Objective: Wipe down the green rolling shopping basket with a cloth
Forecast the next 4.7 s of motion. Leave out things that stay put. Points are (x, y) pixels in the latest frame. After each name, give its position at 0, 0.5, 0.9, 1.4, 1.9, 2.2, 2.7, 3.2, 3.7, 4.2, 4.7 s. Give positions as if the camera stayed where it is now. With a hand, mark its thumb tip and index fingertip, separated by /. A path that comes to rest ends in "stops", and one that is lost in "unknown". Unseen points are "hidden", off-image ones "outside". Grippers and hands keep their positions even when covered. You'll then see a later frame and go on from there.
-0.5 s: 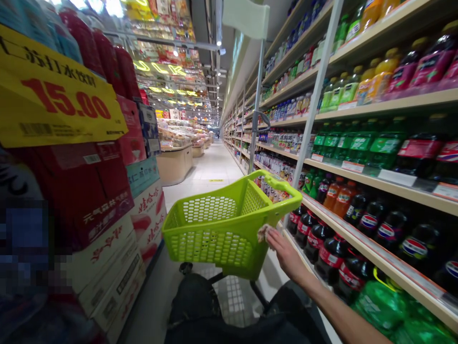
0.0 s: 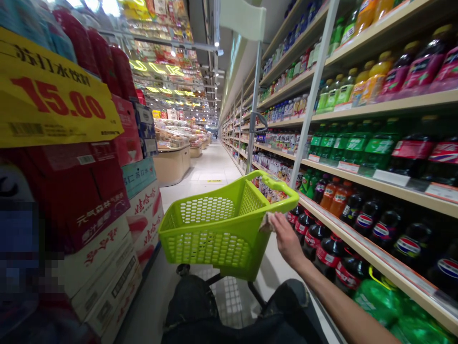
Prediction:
small white cloth: (266, 223) (275, 206) (261, 223) (258, 227) (254, 236) (286, 201) (271, 210) (261, 210) (240, 216) (231, 227) (186, 244)
right hand: (279, 228)/(271, 215) (284, 224)/(278, 210) (274, 234)/(263, 223) (270, 242)/(258, 231) (260, 247)/(254, 232) (288, 212)/(283, 198) (278, 224)/(269, 211) (264, 218)/(255, 205) (249, 226)/(239, 218) (237, 239)/(226, 232) (180, 257)/(173, 252)

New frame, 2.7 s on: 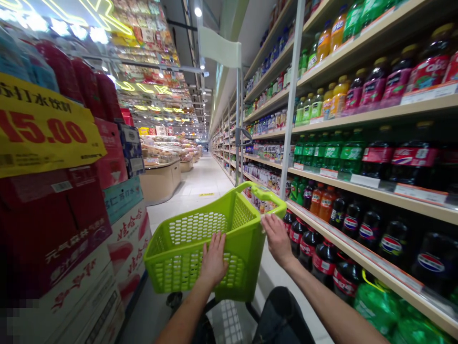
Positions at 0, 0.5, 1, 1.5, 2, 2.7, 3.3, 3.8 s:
green shopping cart: (213, 241) (215, 245) (215, 244) (216, 244) (223, 241) (218, 241) stops
small white cloth: (263, 224) (253, 225) (233, 233) (224, 246) (176, 271) (201, 266) (218, 242) (241, 235)
left hand: (222, 264)/(224, 235) (222, 266)/(224, 236) (205, 268)/(206, 241) (188, 285)/(194, 255) (145, 303)/(148, 274) (169, 287)/(171, 260) (198, 274)/(201, 247) (222, 266)/(224, 240)
right hand: (271, 238)/(260, 225) (256, 232)/(247, 220) (242, 242)/(231, 235) (231, 259)/(219, 252) (170, 287)/(162, 281) (196, 281)/(188, 273) (227, 261)/(215, 253) (248, 254)/(236, 245)

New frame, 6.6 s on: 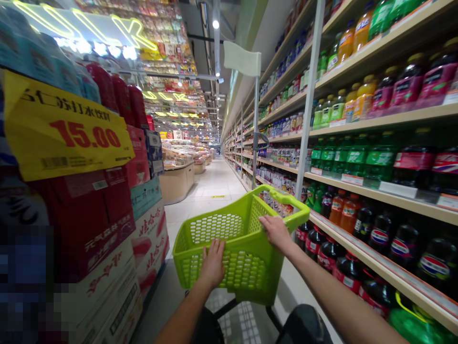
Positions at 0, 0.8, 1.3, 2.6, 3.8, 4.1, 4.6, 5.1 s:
small white cloth: (263, 223) (274, 224) (244, 229) (214, 247) (229, 241) (215, 243) stops
left hand: (218, 269)/(221, 240) (213, 271)/(217, 242) (241, 241)/(241, 225) (204, 255)/(212, 242) (222, 246)/(224, 238) (212, 248)/(213, 240) (211, 250)/(212, 240) (209, 250)/(211, 240)
right hand: (267, 229)/(258, 220) (274, 229)/(266, 219) (248, 244)/(243, 221) (252, 239)/(251, 238) (267, 232)/(268, 228) (266, 232)/(267, 228) (270, 232)/(267, 225) (279, 228)/(275, 223)

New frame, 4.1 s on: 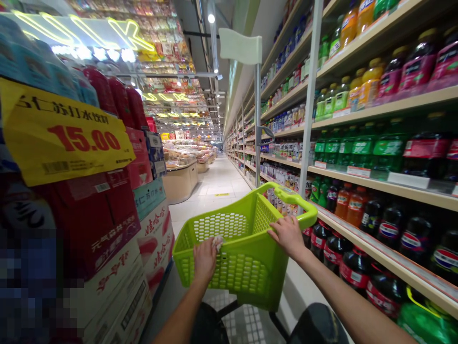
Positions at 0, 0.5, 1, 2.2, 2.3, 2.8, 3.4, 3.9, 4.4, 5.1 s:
small white cloth: (218, 242) (217, 243) (216, 244) (222, 242) (213, 244) (240, 238) (250, 236) (247, 236) (255, 232) (276, 219)
left hand: (216, 246)/(216, 239) (214, 248)/(216, 239) (212, 248)/(214, 238) (211, 249)/(214, 239) (204, 250)/(205, 240) (230, 246)/(234, 236) (247, 244)/(246, 227) (233, 258)/(229, 238) (231, 261)/(229, 239) (229, 262)/(228, 238)
right hand: (269, 229)/(270, 226) (273, 229)/(270, 222) (282, 225)/(278, 220) (281, 227)/(278, 220) (281, 227)/(278, 220) (280, 227)/(278, 219) (248, 241)/(245, 228) (248, 237)/(245, 228) (259, 234)/(255, 227) (281, 220)/(278, 217)

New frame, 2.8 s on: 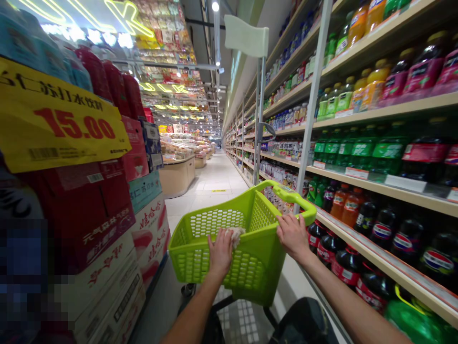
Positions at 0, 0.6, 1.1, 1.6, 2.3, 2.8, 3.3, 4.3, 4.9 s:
small white cloth: (237, 235) (247, 233) (244, 233) (252, 229) (274, 216) (265, 218) (258, 220) (235, 228) (223, 245)
left hand: (227, 242)/(231, 232) (244, 241)/(243, 224) (229, 254)/(225, 234) (227, 257)/(225, 235) (225, 259)/(225, 235) (226, 257)/(226, 234) (225, 258)/(226, 233) (195, 264)/(194, 238) (219, 248)/(219, 242)
right hand: (278, 225)/(275, 216) (245, 238)/(243, 225) (245, 234)/(242, 225) (256, 231)/(252, 224) (278, 218)/(276, 215) (273, 222)/(267, 219) (262, 226)/(258, 223) (236, 231)/(233, 228) (225, 239)/(221, 237)

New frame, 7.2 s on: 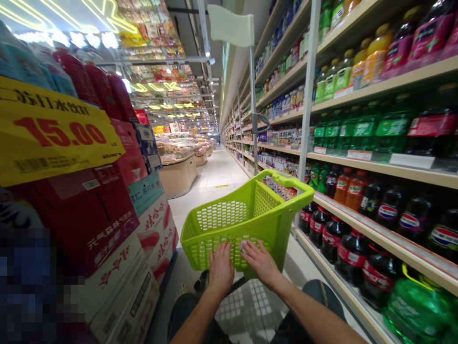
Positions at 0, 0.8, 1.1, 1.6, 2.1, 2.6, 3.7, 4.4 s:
small white cloth: (244, 247) (263, 240) (272, 221) (281, 229) (290, 225) (272, 223) (221, 250) (186, 242)
left hand: (227, 261)/(230, 242) (249, 252)/(253, 232) (256, 251)/(258, 230) (263, 248)/(266, 227) (256, 241)/(258, 220) (245, 249)/(248, 228) (193, 268)/(198, 245) (176, 271)/(178, 250)
right hand: (247, 251)/(239, 247) (271, 242)/(259, 235) (280, 235)/(269, 225) (295, 234)/(281, 223) (306, 227)/(291, 214) (279, 234)/(266, 225) (219, 259)/(213, 253) (189, 264)/(184, 258)

